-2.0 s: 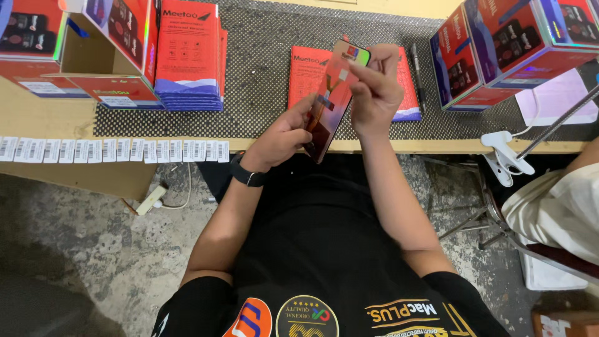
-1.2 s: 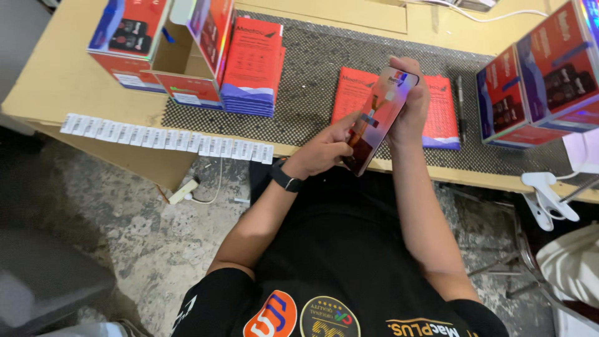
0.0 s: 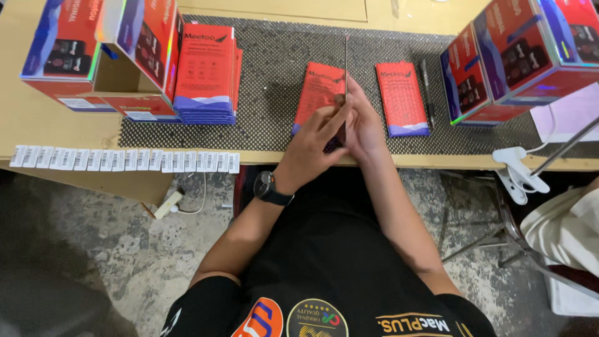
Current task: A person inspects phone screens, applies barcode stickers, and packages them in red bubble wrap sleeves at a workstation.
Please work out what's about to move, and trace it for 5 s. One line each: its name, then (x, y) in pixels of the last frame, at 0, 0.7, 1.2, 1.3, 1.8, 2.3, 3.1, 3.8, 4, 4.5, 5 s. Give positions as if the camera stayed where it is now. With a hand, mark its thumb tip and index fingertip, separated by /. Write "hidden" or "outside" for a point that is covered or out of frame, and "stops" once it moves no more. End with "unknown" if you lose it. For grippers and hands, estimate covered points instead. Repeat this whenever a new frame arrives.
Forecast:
phone screen panel: (346, 89) (339, 93) (340, 113) (339, 114) (333, 125) (354, 89) (363, 86) (345, 88) (343, 84) (321, 72) (316, 67)
clear printed protective film: hidden hidden hidden hidden hidden hidden hidden (345, 88) (343, 84) (313, 84) (320, 136)
left hand: (348, 152)/(353, 106) (348, 155)/(356, 148) (342, 128)/(348, 122) (341, 116)/(348, 108) (328, 85)/(332, 72) (339, 120)/(339, 109) (316, 120)/(323, 107) (309, 119)/(311, 122) (314, 126)/(318, 118) (310, 118)/(306, 106) (311, 118)/(302, 103)
right hand: (350, 95)/(347, 74) (344, 105)/(335, 73) (345, 123)/(342, 79) (342, 127)/(338, 82) (335, 133)/(330, 84) (347, 103)/(359, 74) (386, 95)/(371, 85) (405, 79)/(404, 78) (398, 66)/(395, 68) (315, 105)/(319, 107) (355, 171)/(359, 165)

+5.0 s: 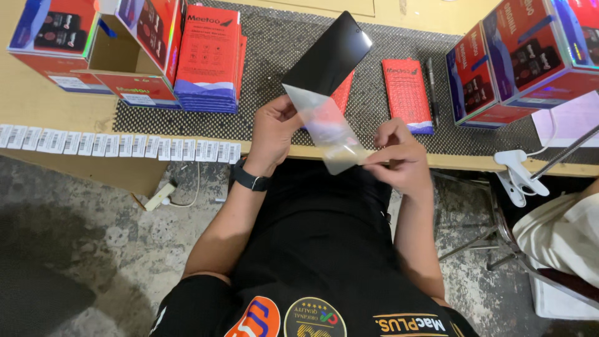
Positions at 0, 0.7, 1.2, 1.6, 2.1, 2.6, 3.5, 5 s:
phone screen panel: (327, 58) (345, 85) (345, 89) (344, 94) (343, 95) (343, 96) stops
clear printed protective film: (327, 129) (346, 126) (339, 132) (339, 130) (343, 126) (342, 129) (342, 128) (343, 122)
left hand: (318, 111)/(309, 95) (312, 110)/(309, 91) (301, 104)/(303, 87) (300, 103)/(301, 85) (299, 109)/(301, 91) (303, 107)/(303, 91) (303, 107)/(305, 92) (303, 105)/(308, 95)
right hand: (361, 166)/(366, 161) (403, 130)/(401, 132) (391, 137)/(392, 137) (390, 137)/(392, 137) (391, 135)/(393, 136) (393, 136)/(394, 138) (394, 135)/(394, 137) (394, 140)/(396, 140)

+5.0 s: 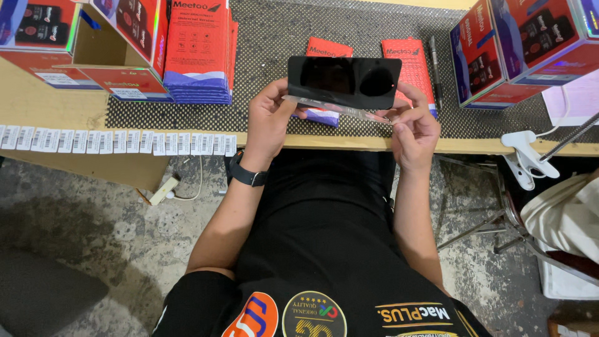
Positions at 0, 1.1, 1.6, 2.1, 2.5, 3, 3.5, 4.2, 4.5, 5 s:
phone screen panel: (343, 82) (342, 81) (342, 87) (347, 94) (345, 105) (345, 113) (350, 114) (352, 113) (352, 112) (360, 118)
clear printed protective film: (340, 109) (342, 96) (342, 88) (348, 96) (345, 103) (346, 107) (352, 100) (354, 99) (355, 98) (367, 107)
left hand: (298, 93)/(302, 82) (295, 97)/(301, 82) (294, 98)/(299, 80) (295, 103)/(303, 87) (301, 103)/(306, 97) (301, 96)/(305, 107) (306, 94)/(310, 104) (304, 95)/(312, 100) (302, 94)/(310, 98) (317, 102)/(325, 107)
right hand: (394, 126)/(396, 126) (398, 111)/(398, 113) (399, 108)/(405, 100) (401, 116)/(401, 115) (401, 108)/(401, 109) (402, 104)/(401, 104) (413, 103)/(413, 102) (413, 104)/(413, 104) (414, 101)/(414, 101) (434, 87)/(432, 90)

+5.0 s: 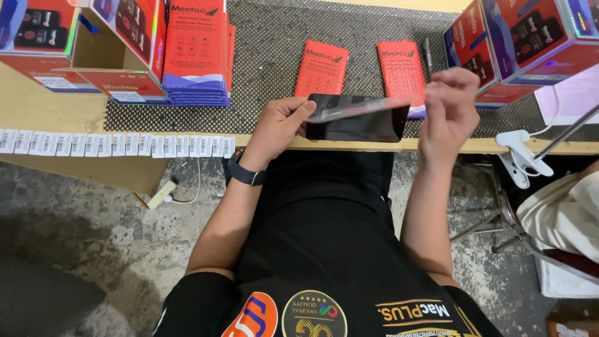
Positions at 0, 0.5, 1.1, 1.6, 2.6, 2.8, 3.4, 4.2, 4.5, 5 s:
phone screen panel: (357, 119) (358, 123) (330, 75) (335, 68) (323, 60) (329, 61) (330, 68) (322, 76) (325, 76) (339, 63)
clear printed protective film: (363, 108) (364, 126) (332, 74) (335, 68) (323, 60) (329, 61) (330, 68) (322, 76) (325, 76) (339, 63)
left hand: (313, 103)/(322, 108) (315, 103)/(323, 107) (308, 102)/(308, 90) (313, 111)/(304, 87) (318, 118)/(299, 83) (316, 117)/(304, 88) (319, 118)/(309, 94) (301, 101)/(308, 100) (297, 98)/(305, 100) (302, 111)/(303, 77)
right hand: (428, 87)/(426, 91) (421, 146)/(423, 143) (358, 146)/(358, 105) (338, 112)/(333, 75) (319, 116)/(317, 93) (324, 113)/(322, 97) (334, 104)/(330, 98) (325, 114)/(322, 94) (325, 115)/(322, 92) (331, 108)/(331, 94)

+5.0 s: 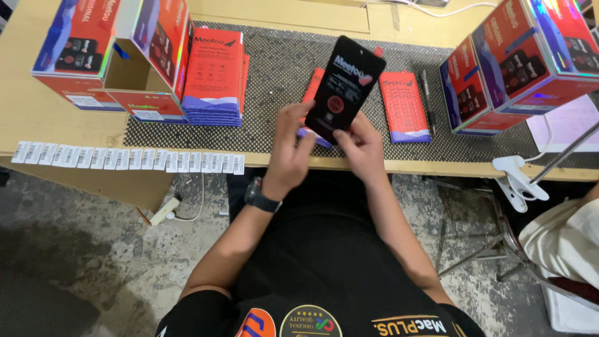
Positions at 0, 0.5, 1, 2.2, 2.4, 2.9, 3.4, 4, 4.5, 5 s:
phone screen panel: (344, 90) (305, 103) (323, 126) (320, 121) (308, 119) (173, 100) (181, 106) (298, 122) (307, 121) (311, 121)
white barcode sticker: (239, 165) (239, 165) (239, 165) (239, 165) (239, 165) (239, 165) (239, 162) (309, 149) (317, 148) (319, 147)
left hand: (310, 132)/(312, 101) (292, 133)/(310, 120) (305, 159)/(300, 119) (308, 154)/(311, 120) (297, 153)/(301, 124) (182, 139)/(161, 103) (186, 140)/(170, 106) (290, 159)/(295, 129) (301, 158)/(306, 126) (301, 160)/(309, 130)
right hand: (337, 131)/(337, 117) (320, 164)/(319, 134) (332, 158)/(332, 119) (325, 156)/(317, 130) (323, 161)/(312, 135) (277, 194)/(256, 171) (268, 185)/(248, 169) (304, 152)/(311, 138) (310, 149)/(316, 140) (312, 148)/(336, 128)

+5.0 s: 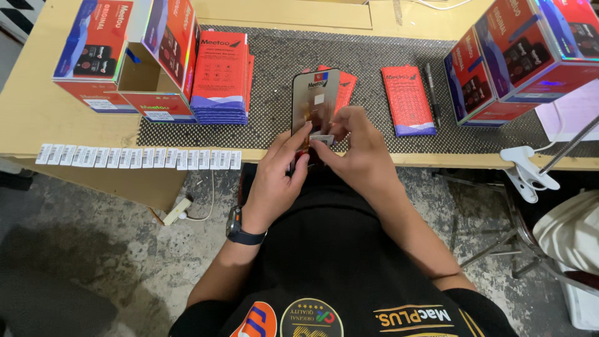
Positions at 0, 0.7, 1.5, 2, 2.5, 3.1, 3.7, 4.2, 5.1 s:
phone screen panel: (314, 114) (336, 124) (330, 111) (319, 114) stops
white barcode sticker: (322, 139) (340, 144) (334, 123) (322, 127) stops
black pen: (433, 95) (433, 95) (441, 69) (380, 144) (384, 141) stops
left hand: (305, 153)/(311, 123) (328, 150)/(333, 120) (324, 137)/(331, 108) (306, 133)/(319, 108) (319, 138)/(324, 110) stops
right hand: (315, 141)/(338, 121) (345, 139)/(356, 125) (438, 94)/(447, 75) (338, 137)/(339, 128) (338, 133)/(345, 132) (337, 134)/(345, 132) (336, 136)/(344, 133) (337, 135)/(344, 133) (341, 133)/(349, 130)

